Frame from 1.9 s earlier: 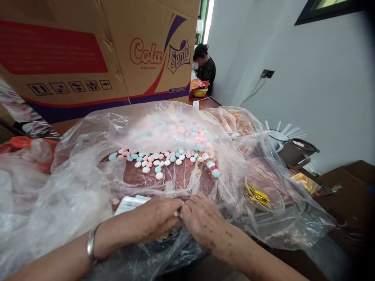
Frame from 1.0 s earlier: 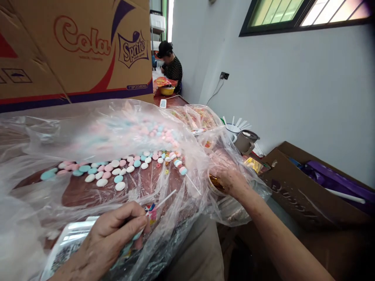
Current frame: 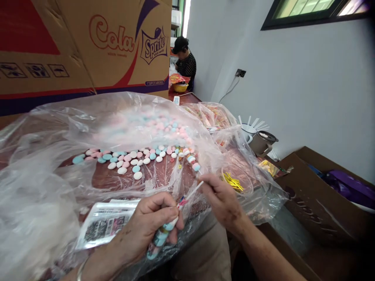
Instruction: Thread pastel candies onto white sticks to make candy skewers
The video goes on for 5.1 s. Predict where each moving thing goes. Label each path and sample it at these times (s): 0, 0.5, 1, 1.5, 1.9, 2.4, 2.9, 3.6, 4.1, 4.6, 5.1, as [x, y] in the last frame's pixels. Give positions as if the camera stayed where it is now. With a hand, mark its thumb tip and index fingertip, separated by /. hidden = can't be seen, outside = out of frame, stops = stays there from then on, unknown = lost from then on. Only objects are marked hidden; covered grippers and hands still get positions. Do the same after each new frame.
candy skewer in printed wrapper: [164, 231] [156, 228] [155, 227] [138, 243] [140, 245] [148, 208] [156, 174] [126, 181] hidden hidden hidden
clear printed candy wrapper: hidden hidden hidden hidden hidden hidden hidden hidden [103, 229] [103, 229] [136, 224]
gold twist tie: hidden [169, 205] [169, 202] hidden hidden hidden hidden [125, 216] hidden hidden hidden
left hand: [181, 206]/[177, 221] [171, 201]/[165, 207] [172, 200]/[165, 205] [160, 249]/[158, 249] [162, 257]/[163, 248] [161, 200]/[169, 197] [128, 164]/[153, 176] [128, 188]/[125, 180] unknown
right hand: [205, 183]/[199, 184] [174, 203]/[172, 213] [174, 202]/[169, 208] [159, 248]/[157, 249] [168, 237]/[158, 239] [170, 193]/[171, 205] [165, 191]/[163, 205] [136, 211]/[136, 223] [144, 209]/[138, 210] [138, 200]/[127, 205] [152, 201]/[157, 213]

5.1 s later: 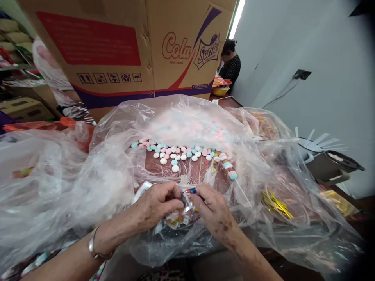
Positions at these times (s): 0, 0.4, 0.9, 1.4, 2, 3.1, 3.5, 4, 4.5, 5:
pastel candy skewer on white stick: [229, 166] [229, 166] [229, 166] [217, 184] [208, 196] [203, 196] [205, 195] [206, 198] [202, 196] [201, 202]
clear printed candy wrapper: [179, 209] [183, 205] [181, 193] [172, 190] [172, 196] [169, 193] [168, 193] [168, 201] [170, 200] [170, 204]
left hand: [181, 203]/[176, 207] [183, 197]/[175, 212] [177, 197]/[171, 210] [170, 191]/[162, 205] [170, 197]/[161, 209] [166, 191]/[164, 199] [166, 192]/[165, 199] [166, 201]/[164, 209] [168, 202]/[164, 211] [169, 206]/[154, 212]
right hand: [192, 194]/[196, 206] [198, 193]/[207, 214] [241, 185]/[239, 189] [245, 194]/[239, 192] [245, 200]/[235, 200] [240, 198]/[231, 197] [242, 194]/[233, 194] [240, 192]/[232, 192] [234, 192]/[228, 193] [233, 194]/[227, 197]

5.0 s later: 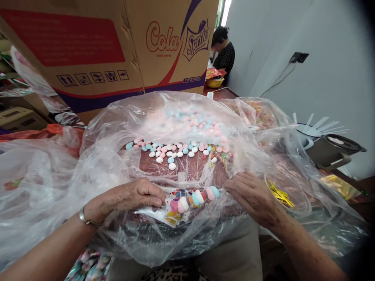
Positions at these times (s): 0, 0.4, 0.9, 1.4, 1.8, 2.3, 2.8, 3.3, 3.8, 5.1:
pastel candy skewer on white stick: [199, 198] [195, 196] [194, 199] [190, 197] [186, 200] [187, 209] [190, 210] [184, 212] [180, 214] [175, 219]
clear printed candy wrapper: [166, 204] [165, 200] [164, 200] [165, 197] [167, 199] [172, 211] [174, 214] [176, 212] [174, 216] [170, 220]
left hand: [165, 205]/[150, 213] [165, 201]/[160, 208] [165, 197]/[164, 203] [164, 197]/[163, 203] [168, 202]/[168, 205] [182, 227]/[179, 222] [184, 234]/[179, 223] [189, 229]/[191, 219] [189, 236]/[185, 224] [189, 247]/[183, 226]
right hand: [229, 188]/[224, 191] [230, 191]/[222, 191] [228, 193]/[221, 197] [225, 196]/[219, 202] [220, 198]/[214, 205] [220, 199]/[214, 204] [222, 199]/[219, 207] [214, 202]/[211, 209] [208, 199]/[209, 209] [205, 205]/[206, 212]

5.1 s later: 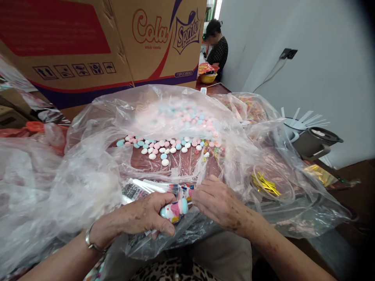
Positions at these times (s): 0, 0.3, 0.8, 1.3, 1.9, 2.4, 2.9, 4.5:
pastel candy skewer on white stick: [168, 212] [169, 214] [166, 219] [162, 224] [168, 215] [171, 211] [164, 228] [181, 210]
clear printed candy wrapper: [163, 214] [164, 216] [162, 223] [159, 227] [166, 218] [170, 214] [162, 230] [180, 212]
left hand: [181, 238]/[176, 219] [180, 243]/[176, 222] [187, 238]/[180, 218] [188, 202]/[180, 211] [183, 183]/[178, 198] [187, 186]/[184, 190] [186, 200]/[190, 211] [196, 197]/[188, 208]
right hand: [196, 198]/[197, 205] [198, 197]/[198, 204] [187, 204]/[192, 212] [183, 203]/[189, 208] [187, 189]/[186, 185] [181, 191]/[184, 195] [187, 199]/[182, 204] [267, 180]/[264, 180]

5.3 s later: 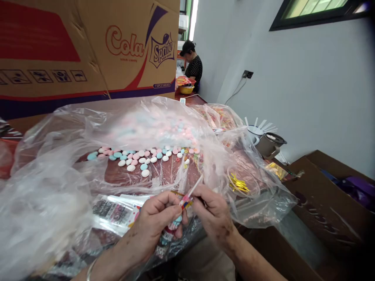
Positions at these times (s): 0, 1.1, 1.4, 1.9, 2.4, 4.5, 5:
pastel candy skewer on white stick: [169, 232] [149, 246] [160, 222] [176, 188] [163, 191] hidden hidden
clear printed candy wrapper: [168, 235] [147, 248] [158, 226] [173, 194] [159, 198] hidden hidden
left hand: [186, 204]/[181, 214] [176, 238]/[179, 234] [175, 209]/[178, 214] [165, 177]/[169, 178] [148, 170]/[164, 187] unknown
right hand: [194, 197]/[190, 205] [174, 231]/[176, 229] [184, 207]/[178, 210] [186, 180]/[182, 189] [174, 191]/[169, 202] [188, 225]/[191, 236] [254, 181]/[248, 185]

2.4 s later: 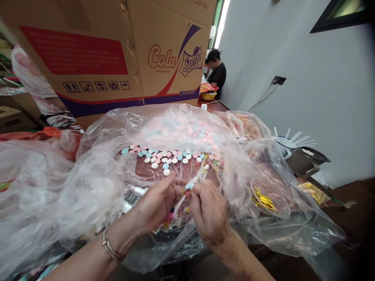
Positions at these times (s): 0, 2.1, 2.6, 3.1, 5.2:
clear bag of colorful gummy candies: [244, 128] [244, 128] [244, 128] [244, 128] [229, 129]
right hand: [198, 191]/[192, 201] [206, 229]/[208, 241] [283, 198]/[275, 201] [284, 174]/[285, 180] [247, 117]/[251, 115]

